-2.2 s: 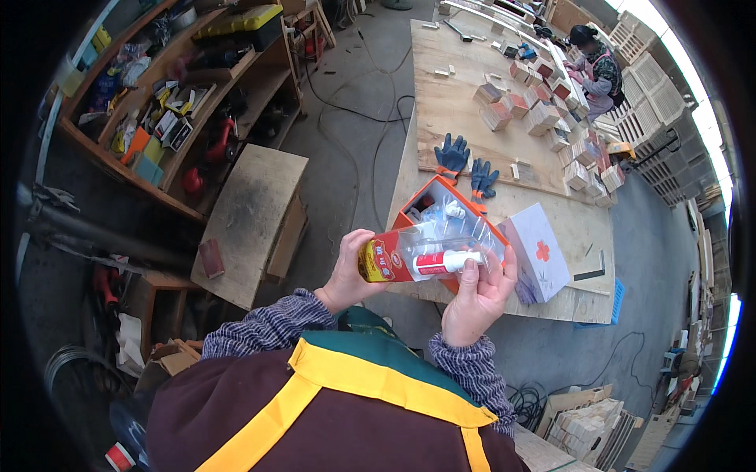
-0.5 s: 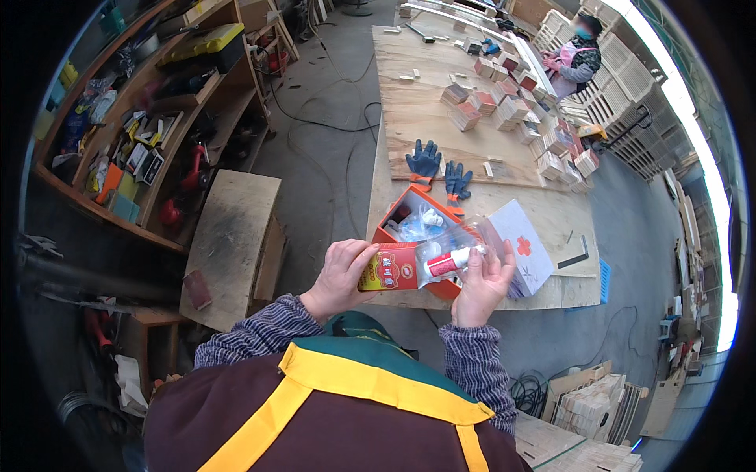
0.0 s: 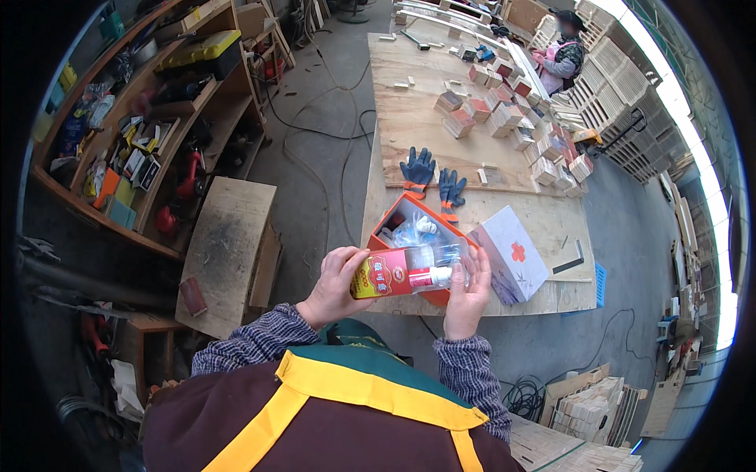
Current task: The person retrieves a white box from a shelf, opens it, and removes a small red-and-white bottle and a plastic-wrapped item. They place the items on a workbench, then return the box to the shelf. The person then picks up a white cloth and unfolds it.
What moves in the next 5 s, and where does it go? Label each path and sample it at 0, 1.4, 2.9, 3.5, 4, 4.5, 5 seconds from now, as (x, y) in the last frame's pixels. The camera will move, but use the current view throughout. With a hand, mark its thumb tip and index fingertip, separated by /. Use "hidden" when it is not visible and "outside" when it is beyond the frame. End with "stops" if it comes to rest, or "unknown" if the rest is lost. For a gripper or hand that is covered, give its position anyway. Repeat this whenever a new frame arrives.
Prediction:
red and yellow medicine carton: (382, 274) (435, 271) (446, 280) (451, 278) (447, 280) (426, 256) (444, 261)
clear plastic tray with small red-and-white bottle: (437, 269) (513, 263) (502, 268) (494, 273) hidden hidden hidden
left hand: (373, 297)/(369, 254) (437, 293)/(431, 251) (433, 305)/(438, 260) (439, 303)/(444, 258) (432, 302)/(437, 261) (408, 274)/(420, 235) (426, 271)/(446, 253)
right hand: (452, 268)/(485, 248) (538, 265)/(566, 249) (518, 256)/(540, 233) (495, 279)/(523, 259) (465, 291)/(482, 269) (490, 311)/(495, 298) (502, 313)/(504, 302)

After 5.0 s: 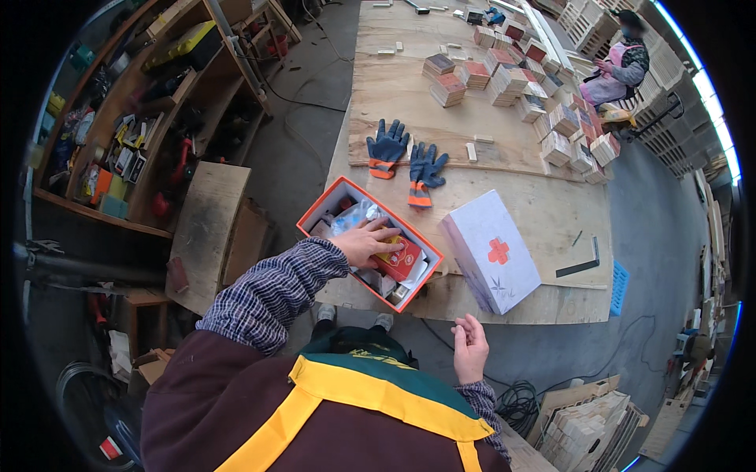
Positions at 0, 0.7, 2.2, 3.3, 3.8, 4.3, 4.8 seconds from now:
white box lid with red cross: (494, 251) (494, 251) (512, 256) (424, 252) (262, 260) (265, 256) (272, 252)
small white cloth: (372, 212) (361, 205) (417, 164) (324, 175) (287, 220) (297, 212) (310, 212)
left hand: (374, 266)/(400, 247) (366, 213)/(356, 210) (412, 176)/(413, 164) (325, 187)/(329, 178) (287, 233)/(287, 226) (296, 221)/(297, 213) (309, 223)/(309, 214)
right hand: (458, 328)/(466, 314) (500, 322)/(503, 327) (502, 294)/(497, 295) (478, 316)/(466, 293) (454, 310)/(447, 289) (441, 298)/(440, 284) (445, 282)/(459, 273)

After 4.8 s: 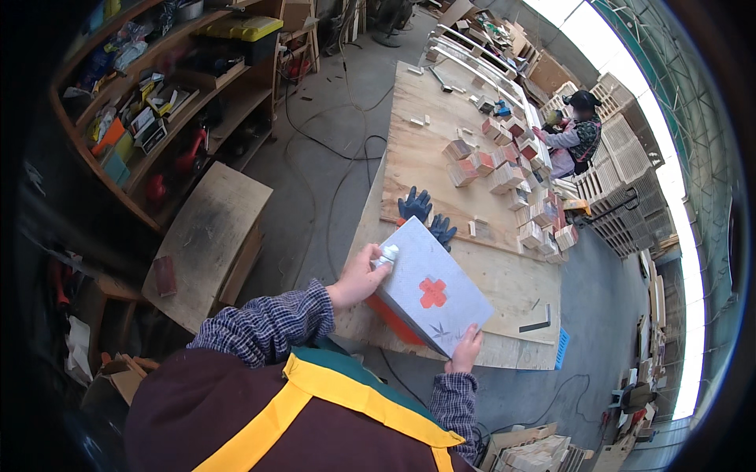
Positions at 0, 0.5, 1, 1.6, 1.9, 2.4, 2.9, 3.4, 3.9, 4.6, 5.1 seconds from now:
orange first-aid box base: (393, 319) (393, 319) hidden hidden hidden (393, 305) (373, 299) (373, 290) (347, 207) (296, 141) (258, 93)
white box lid with red cross: (431, 288) (430, 287) (421, 286) (411, 290) (418, 288) (429, 274) (398, 269) (401, 262) (373, 174) (308, 114) (264, 74)
small white cloth: (386, 256) (388, 257) (371, 262) (338, 249) (363, 228) (359, 222) (276, 265) (236, 259) (211, 250) (172, 236) (209, 236)
left hand: (388, 266)/(383, 258) (392, 264)/(386, 259) (375, 266)/(371, 265) (341, 253)/(347, 259) (364, 230)/(371, 241) (358, 224)/(362, 224) (274, 263)/(281, 265) (235, 259)/(239, 260) (210, 251)/(212, 254) (172, 235)/(173, 237) (210, 238)/(209, 240)
right hand: (473, 324)/(475, 320) (466, 319)/(470, 322) (447, 323)/(449, 327) (439, 331)/(420, 323) (458, 315)/(454, 314) (430, 321)/(442, 293) (415, 326)/(417, 296) (452, 255)/(462, 233) (430, 150)/(444, 136) (337, 99)/(342, 95) (279, 65)/(280, 64)

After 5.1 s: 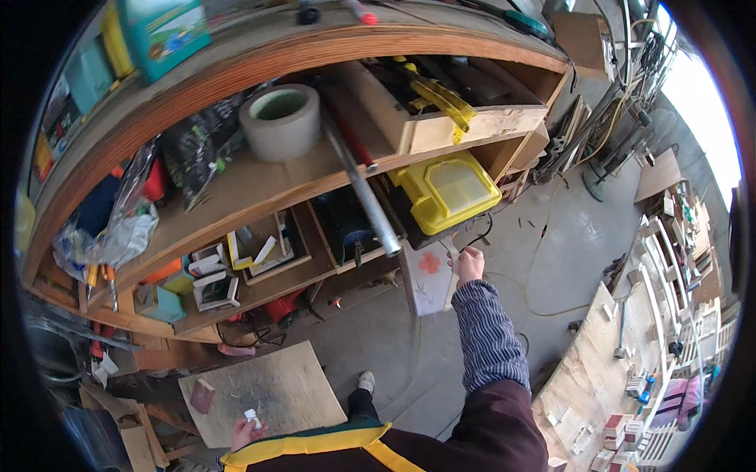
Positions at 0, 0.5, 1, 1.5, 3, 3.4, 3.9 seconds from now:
white box lid with red cross: (429, 271) (454, 253) (456, 253) hidden (406, 308) stops
small white cloth: (252, 418) (405, 362) (439, 310) (429, 257) outside hidden hidden
left hand: (251, 423)/(249, 421) (401, 365)/(404, 358) (434, 311)/(440, 303) (425, 255)/(423, 251) outside unknown
right hand: (461, 255)/(464, 248) (451, 246)/(460, 239) (416, 262)/(428, 244) (433, 374)/(443, 368) outside unknown

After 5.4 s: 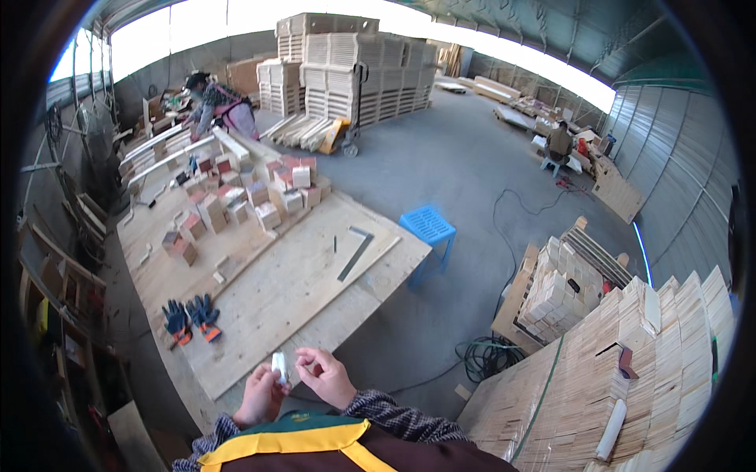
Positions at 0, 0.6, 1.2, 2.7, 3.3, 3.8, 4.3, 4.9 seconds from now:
small white cloth: (280, 367) (304, 382) (286, 363) (293, 335) (290, 337) (270, 348) (280, 363) (286, 341)
left hand: (276, 373)/(276, 372) (294, 391)/(294, 382) (279, 376)/(271, 357) (292, 377)/(282, 361) (265, 357)/(270, 357) (252, 351)/(259, 352) (262, 360)/(267, 364) (276, 383)/(280, 387)
right hand: (300, 367)/(299, 351) (328, 361)/(325, 348) (301, 348)/(296, 331) (312, 318)/(310, 307) (313, 319)/(308, 308) (307, 338)/(313, 318) (293, 359)/(290, 340) (302, 326)/(292, 306)

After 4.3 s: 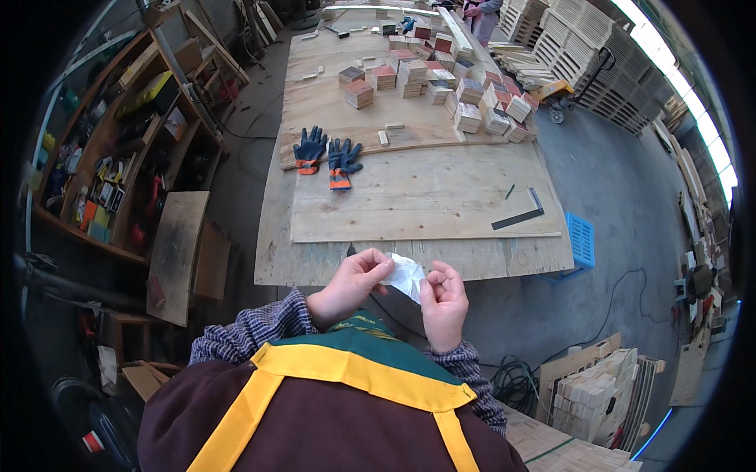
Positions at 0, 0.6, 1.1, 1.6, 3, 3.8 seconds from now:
small white cloth: (405, 276) (430, 262) (426, 278) (404, 262) (414, 282) (415, 247)
left hand: (390, 261)/(391, 267) (382, 289)/(380, 294) (402, 248)/(416, 243) (397, 223)/(399, 225) (365, 260)/(383, 271) (414, 249)/(418, 241)
right hand: (421, 282)/(433, 262) (462, 264)/(467, 236) (471, 268)/(469, 228) (441, 266)/(432, 264) (473, 256)/(459, 239) (466, 235)/(485, 192)

